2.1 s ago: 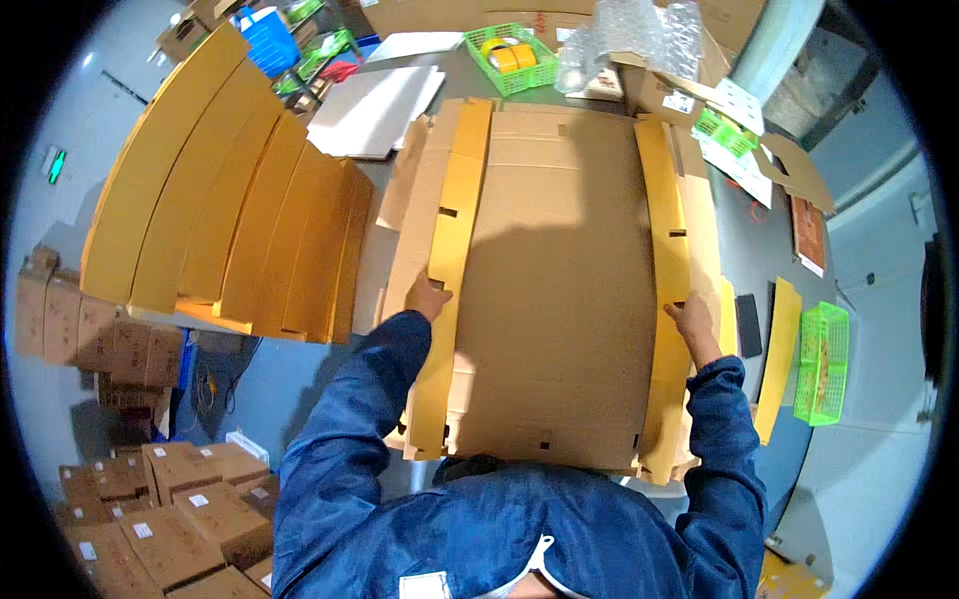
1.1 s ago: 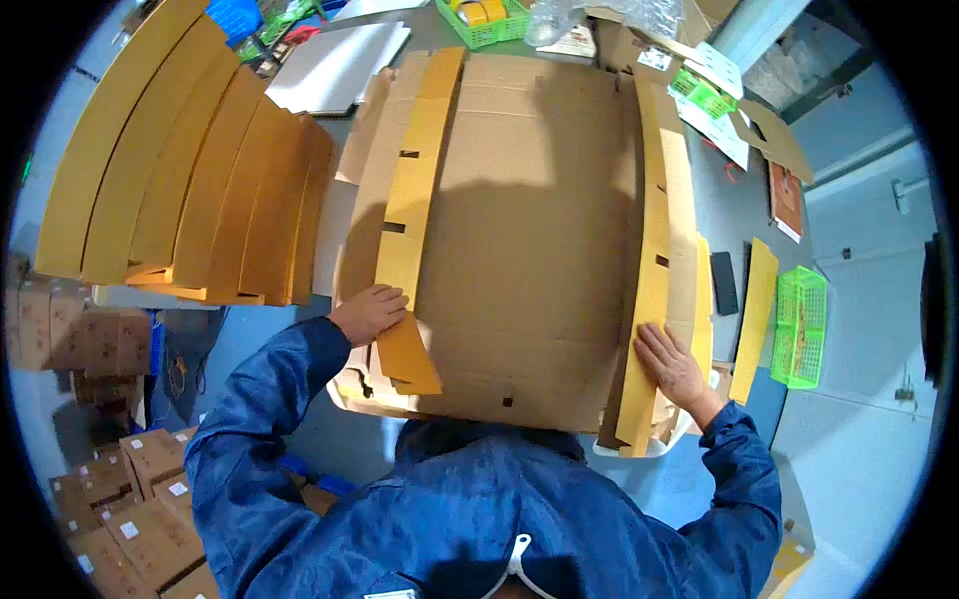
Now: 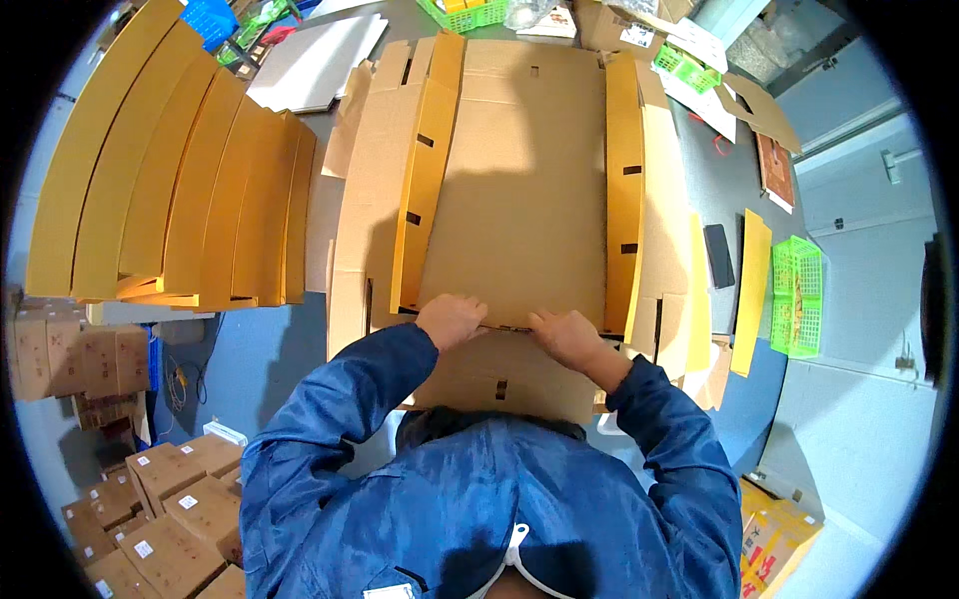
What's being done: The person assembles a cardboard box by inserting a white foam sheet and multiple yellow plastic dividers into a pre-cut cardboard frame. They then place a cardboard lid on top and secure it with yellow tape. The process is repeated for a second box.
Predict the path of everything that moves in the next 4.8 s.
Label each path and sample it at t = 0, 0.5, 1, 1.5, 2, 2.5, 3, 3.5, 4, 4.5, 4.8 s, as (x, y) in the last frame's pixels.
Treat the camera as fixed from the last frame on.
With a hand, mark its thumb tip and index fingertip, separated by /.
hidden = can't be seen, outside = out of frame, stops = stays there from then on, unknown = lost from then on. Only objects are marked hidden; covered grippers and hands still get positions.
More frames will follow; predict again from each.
yellow and brown cardboard box tray: (518, 202) (519, 204) (519, 203) (519, 197) (513, 202) (523, 195) (528, 234) (504, 194) (506, 191) (507, 200) (504, 191)
left hand: (478, 331)/(472, 318) (485, 331)/(476, 317) (483, 328)/(478, 316) (465, 330)/(470, 308) (465, 346)/(483, 313) (508, 326)/(518, 312) (496, 379)/(509, 373) (419, 358)/(424, 316) (416, 339)/(427, 318) (419, 340)/(428, 335) (420, 337)/(431, 330)
right hand: (537, 336)/(542, 327) (550, 346)/(550, 337) (529, 341)/(533, 333) (509, 334)/(512, 328) (510, 339)/(509, 330) (543, 417)/(528, 391) (549, 400)/(550, 387) (557, 316)/(564, 310) (601, 339)/(596, 316) (595, 344)/(590, 337) (589, 332)/(585, 330)

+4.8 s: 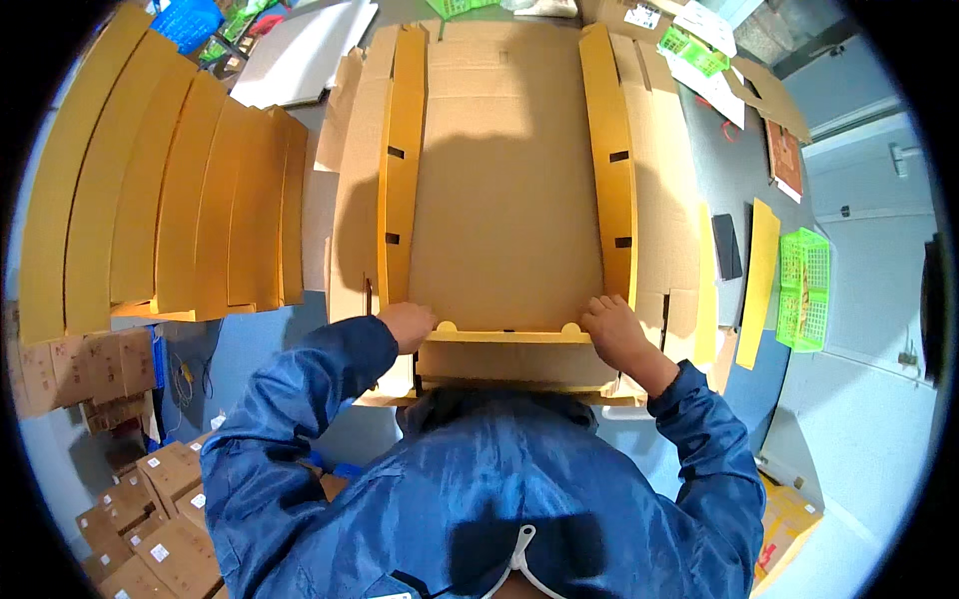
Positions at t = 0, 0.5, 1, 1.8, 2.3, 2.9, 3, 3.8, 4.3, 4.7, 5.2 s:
yellow and brown cardboard box tray: (506, 183) (467, 216) (460, 244) (533, 229) (536, 215) (543, 212) (547, 214) (551, 212) (542, 222) (527, 257) (515, 196)
left hand: (422, 334)/(433, 326) (420, 364)/(424, 339) (348, 239)/(382, 218) (431, 309)/(440, 303) (469, 292)/(458, 285) (511, 300)/(512, 288) (508, 304)/(512, 293) (514, 305)/(522, 283) (524, 301)/(544, 292) (473, 297)/(476, 295) (431, 313)/(446, 277)
right hand: (595, 329)/(591, 327) (522, 304)/(503, 261) (602, 342)/(597, 340) (605, 334)/(604, 330) (559, 309)/(566, 304) (556, 307)/(567, 304) (556, 307)/(567, 305) (554, 306)/(563, 305) (535, 396)/(526, 367) (549, 346)/(555, 339) (605, 328)/(603, 292)

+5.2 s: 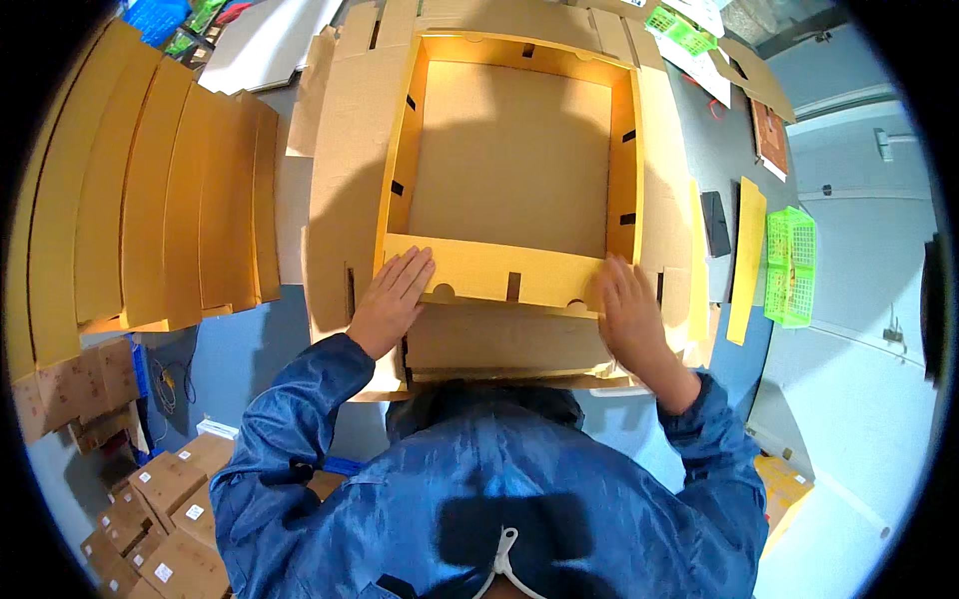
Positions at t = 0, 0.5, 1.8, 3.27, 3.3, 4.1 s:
yellow and brown cardboard box tray: (512, 172) (506, 172) (562, 207) (523, 324) stops
white foam sheet: (265, 40) (265, 40) (247, 25) (476, 89) (460, 104) (533, 100)
left hand: (417, 300)/(432, 262) (402, 286)/(409, 277) (291, 86)/(289, 90) (317, 253)/(323, 233) (317, 267)/(318, 245) (376, 181)/(384, 178)
right hand: (601, 307)/(598, 270) (595, 307)/(594, 305) (478, 158)/(479, 125) (662, 163)/(643, 151) (676, 175)/(656, 162) (669, 172)/(643, 159)

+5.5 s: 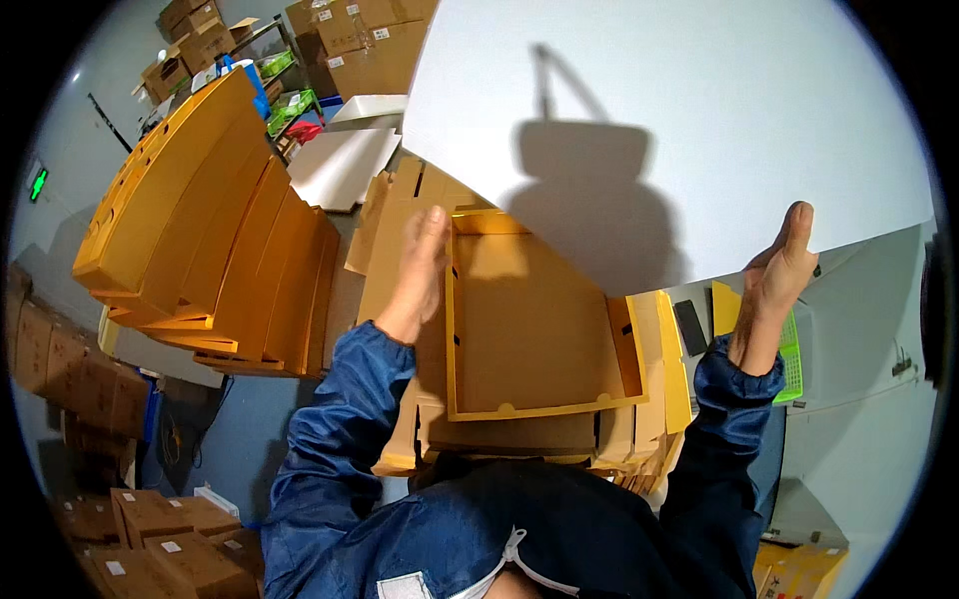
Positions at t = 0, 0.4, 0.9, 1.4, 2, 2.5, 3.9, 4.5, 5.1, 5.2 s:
yellow and brown cardboard box tray: (536, 326) (536, 326) (536, 326) (536, 326) (536, 326) (536, 326) (536, 326) (579, 298) (543, 285) (544, 287)
white foam sheet: (652, 120) (624, 163) (634, 170) (554, 195) (574, 257) (555, 296) (546, 335) (539, 328) (512, 296) (517, 297)
left hand: (431, 205)/(424, 207) (438, 200)/(477, 174) (492, 257)/(470, 228) (463, 297)/(445, 281) (498, 310)/(485, 309) (468, 315)/(456, 315) (514, 301)/(506, 270) (472, 299)/(463, 260) (474, 372)/(445, 368) (481, 395)/(461, 383)
right hand: (795, 202)/(784, 196) (791, 276)/(771, 237) (721, 260)/(722, 248) (669, 262)/(669, 260) (653, 277)/(650, 278) (633, 288)/(629, 294) (558, 303)/(569, 274) (582, 323)/(587, 301) (648, 371)/(654, 361) (629, 357)/(638, 342)

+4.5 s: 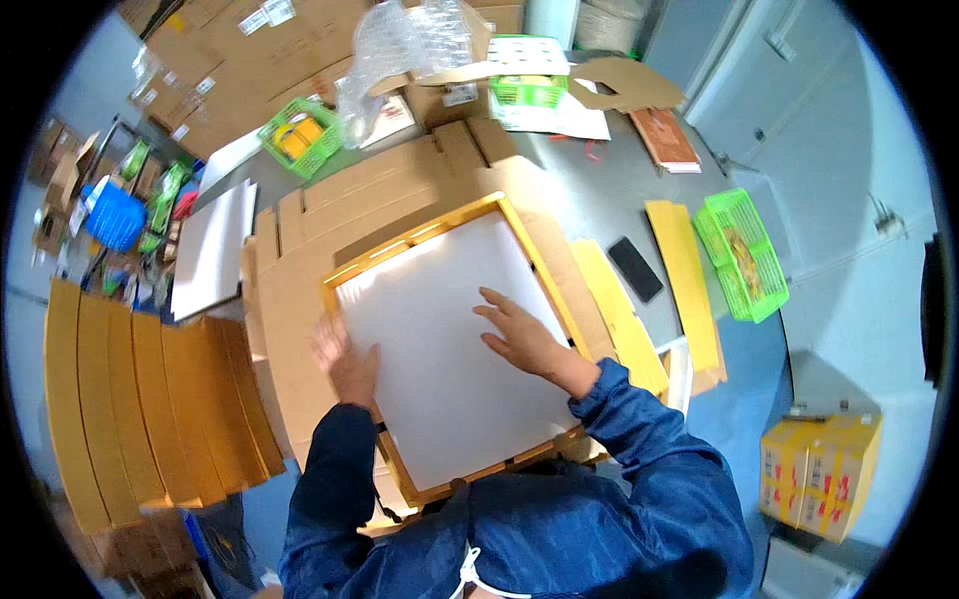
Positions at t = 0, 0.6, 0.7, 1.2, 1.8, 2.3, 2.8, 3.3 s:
yellow and brown cardboard box tray: (453, 347) (416, 331) (415, 339) (410, 359) (426, 378) (421, 380) (424, 375) (435, 379)
white foam sheet: (453, 347) (412, 322) (414, 326) (414, 340) (415, 379) (410, 382) (411, 377) (419, 378)
yellow divider strip: (686, 285) (686, 285) (686, 285) (686, 285) (682, 269) (684, 271) (691, 265) (692, 271)
left hand: (370, 349)/(340, 317) (406, 422)/(381, 423) (421, 445)/(400, 437) (334, 432)/(322, 421) (321, 468)/(307, 456) (319, 471)/(303, 462) (318, 466)/(298, 456) (304, 461)/(282, 448)
right hand: (490, 337)/(486, 308) (591, 351)/(596, 333) (561, 348)/(569, 322) (554, 366)/(552, 351) (675, 328)/(702, 315) (678, 328)/(704, 317) (682, 319)/(707, 310) (686, 317)/(712, 306)

